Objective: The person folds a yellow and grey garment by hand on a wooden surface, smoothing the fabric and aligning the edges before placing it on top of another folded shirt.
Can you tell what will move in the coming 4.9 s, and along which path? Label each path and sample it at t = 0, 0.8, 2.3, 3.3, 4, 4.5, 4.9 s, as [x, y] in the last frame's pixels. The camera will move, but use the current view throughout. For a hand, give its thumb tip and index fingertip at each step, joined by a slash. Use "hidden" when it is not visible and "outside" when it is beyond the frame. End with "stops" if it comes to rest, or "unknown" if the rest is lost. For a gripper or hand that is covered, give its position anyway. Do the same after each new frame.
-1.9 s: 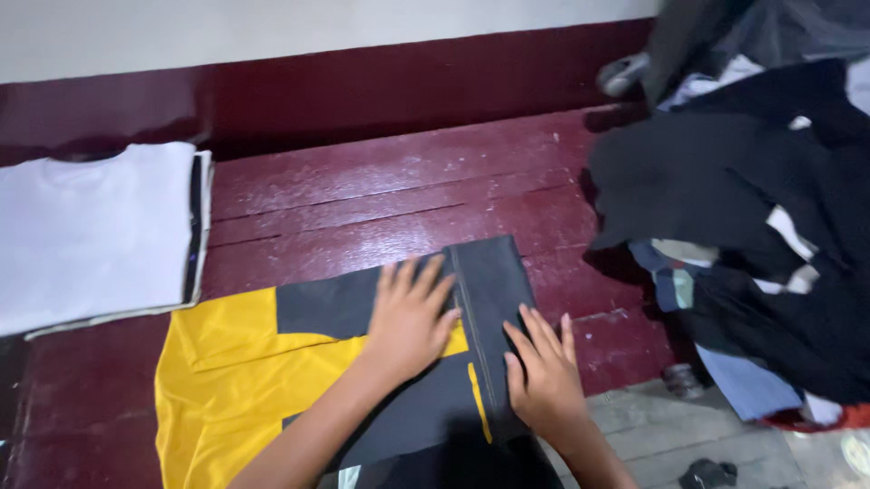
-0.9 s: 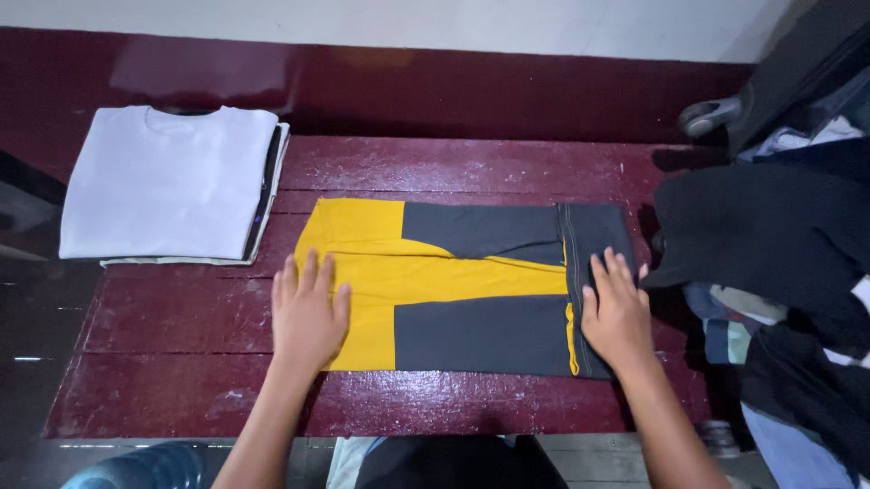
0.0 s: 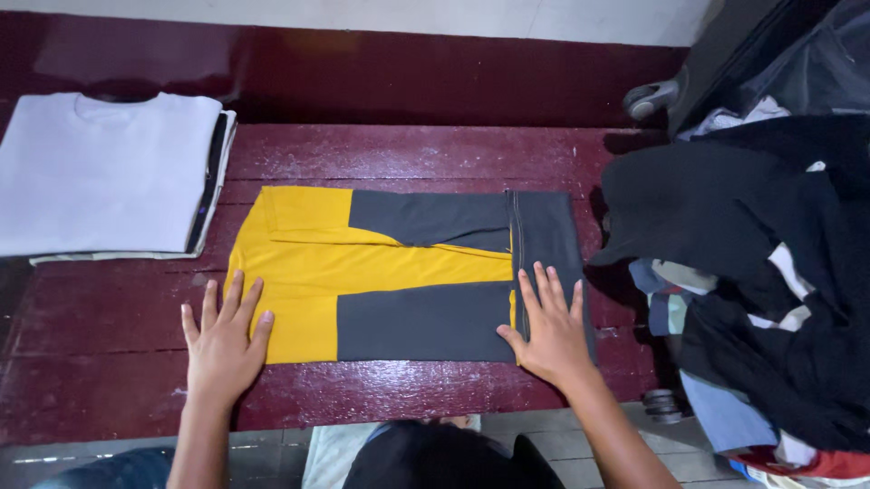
left hand: [268, 316]/[255, 280] [268, 325]/[252, 286] [463, 217]/[468, 190] [567, 219]/[581, 186] [580, 223]/[582, 189] [573, 221]/[578, 190] [569, 217]/[577, 190]
right hand: [500, 326]/[526, 271] [514, 205]/[528, 177] [511, 256]/[542, 223] [552, 292]/[565, 262] [563, 266]/[562, 262] [564, 261]/[565, 260] [546, 265]/[555, 242]

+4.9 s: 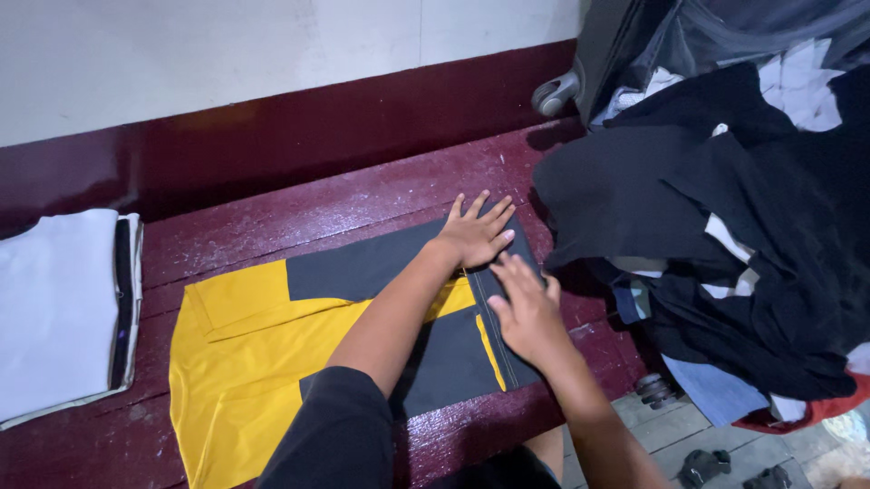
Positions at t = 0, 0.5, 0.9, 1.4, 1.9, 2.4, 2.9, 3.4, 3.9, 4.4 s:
left hand: [511, 236]/[512, 206] [512, 243]/[513, 205] [482, 280]/[478, 256] [237, 425]/[208, 383] [217, 433]/[181, 395] [205, 432]/[186, 398] [203, 428]/[188, 401] [205, 429]/[187, 401] [195, 428]/[175, 405] [335, 311]/[316, 277]
right hand: [496, 296]/[499, 271] [478, 373]/[490, 319] [507, 337]/[504, 315] [488, 329]/[487, 292] [484, 327]/[484, 291] [486, 327]/[480, 293] [476, 335]/[485, 290] [457, 252]/[464, 215] stops

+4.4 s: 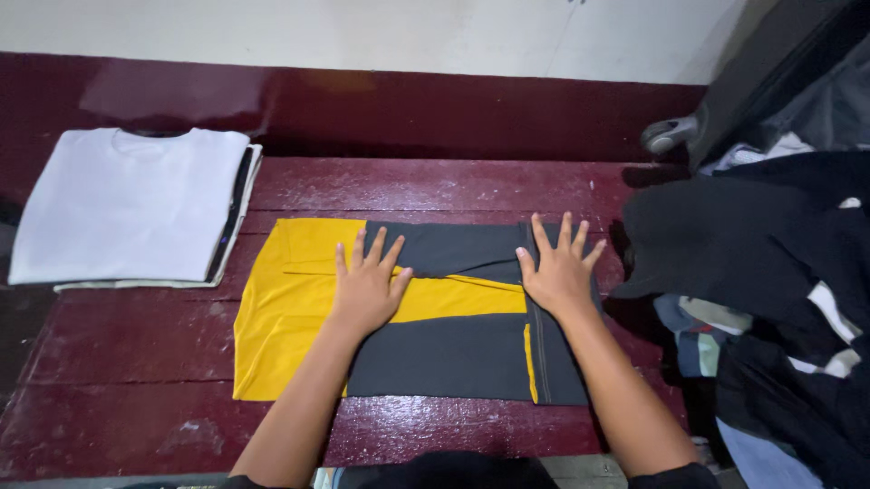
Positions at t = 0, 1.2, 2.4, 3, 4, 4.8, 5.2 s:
yellow and grey shirt: [419, 311] [425, 322] [424, 310] [496, 303] [398, 309] [454, 355] [455, 357]
left hand: [406, 272]/[397, 237] [588, 267]/[597, 232] [586, 244]/[603, 239] [603, 194]/[612, 182] [411, 336]/[403, 303] [381, 311]/[383, 292] [376, 276]/[369, 266]
right hand: [526, 253]/[543, 221] [557, 383]/[578, 342] [618, 384]/[636, 372] [677, 371]/[689, 363] [435, 295]/[428, 271] [513, 325]/[512, 315] [532, 280]/[540, 273]

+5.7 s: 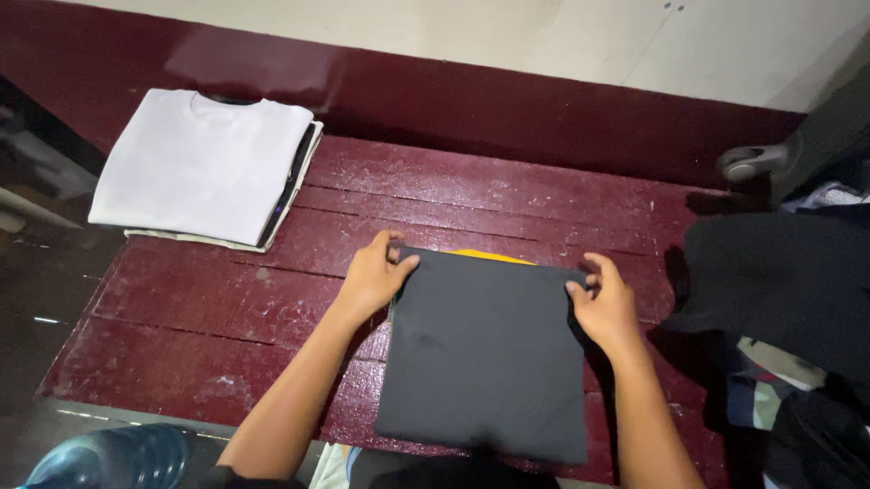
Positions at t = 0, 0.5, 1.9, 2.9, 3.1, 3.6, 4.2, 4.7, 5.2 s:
yellow and grey shirt: [485, 350] [486, 350] [486, 351] [484, 352] [484, 349] [481, 332] [484, 301] [484, 304] [460, 325]
left hand: [412, 262]/[399, 241] [409, 277]/[395, 248] [401, 304]/[395, 305] [470, 307]/[463, 264] [444, 302]/[440, 258] [466, 316]/[462, 273] [454, 346]/[458, 301] [384, 357]/[372, 353] [347, 360]/[344, 358]
right hand: [572, 281]/[589, 254] [573, 299]/[593, 263] [582, 332]/[588, 329] [497, 315]/[499, 269] [521, 309]/[520, 268] [501, 325]/[506, 283] [488, 360]/[488, 316] [570, 382]/[583, 392] [563, 378]/[570, 382]

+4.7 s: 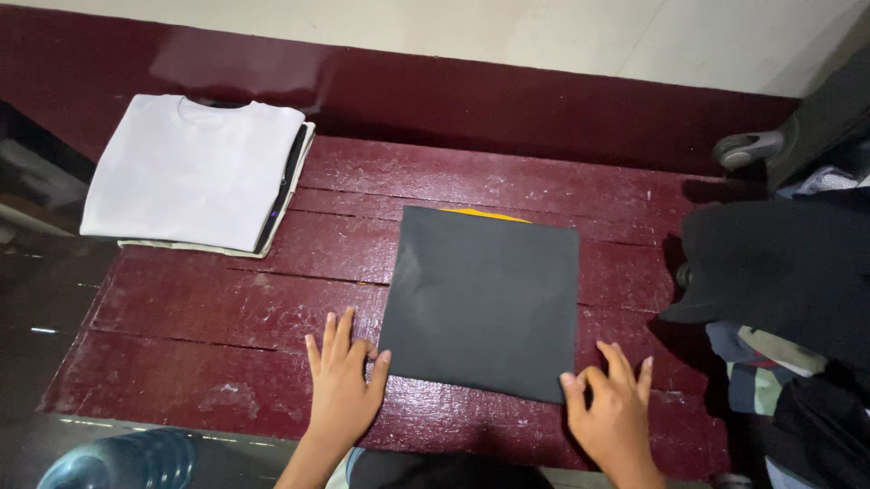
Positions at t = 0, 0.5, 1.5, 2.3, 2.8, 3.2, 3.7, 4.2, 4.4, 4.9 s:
yellow and grey shirt: [483, 302] [460, 323] [454, 312] [458, 308] [465, 310] [468, 311] [468, 308] [474, 308] [474, 310] [465, 304]
left hand: [384, 358]/[371, 355] [347, 363]/[344, 361] [432, 284]/[432, 244] [429, 291]/[427, 250] [433, 265]/[431, 229] [437, 265]/[434, 227] [553, 265]/[561, 233] [527, 311]/[534, 277] [454, 348]/[458, 304] [436, 312]/[437, 271]
right hand: [570, 376]/[582, 385] [563, 372]/[570, 376] [434, 275]/[438, 235] [501, 282]/[499, 244] [425, 345]/[430, 293] [521, 388]/[533, 340] [511, 370]/[531, 330] [528, 385]/[526, 370] [496, 371]/[497, 326] [468, 333]/[477, 289]

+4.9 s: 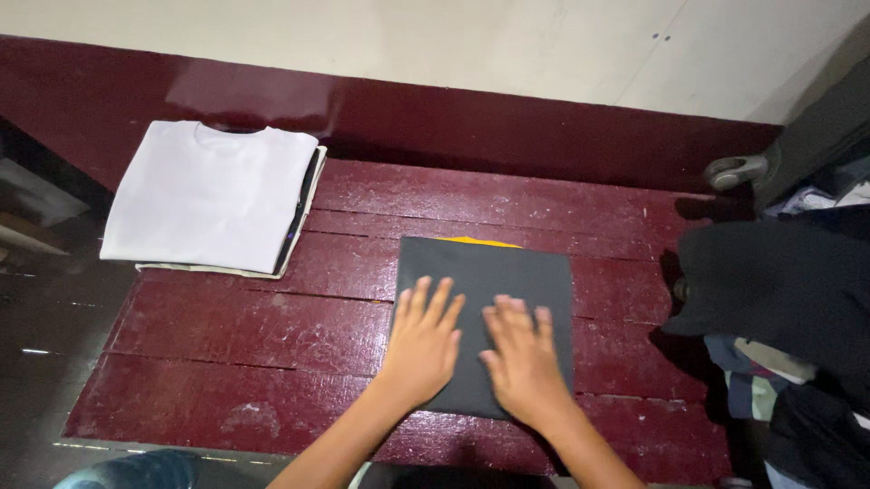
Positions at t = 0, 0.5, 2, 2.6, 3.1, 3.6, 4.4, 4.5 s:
yellow and grey shirt: [481, 326] [473, 330] [470, 327] [478, 335] [490, 327] [495, 336] [454, 344] [454, 344]
left hand: [455, 334]/[454, 294] [425, 313]/[416, 273] [399, 253]/[407, 233] [467, 269]/[479, 252] [570, 306]/[569, 267] [482, 393]/[478, 350] [384, 384]/[384, 358] [397, 367]/[396, 342]
right hand: [486, 354]/[493, 311] [534, 323]/[556, 285] [424, 368]/[418, 349] [525, 399]/[515, 376] [539, 457]/[553, 406] [534, 413]/[531, 373] [529, 385]/[538, 345] [519, 366]/[531, 329]

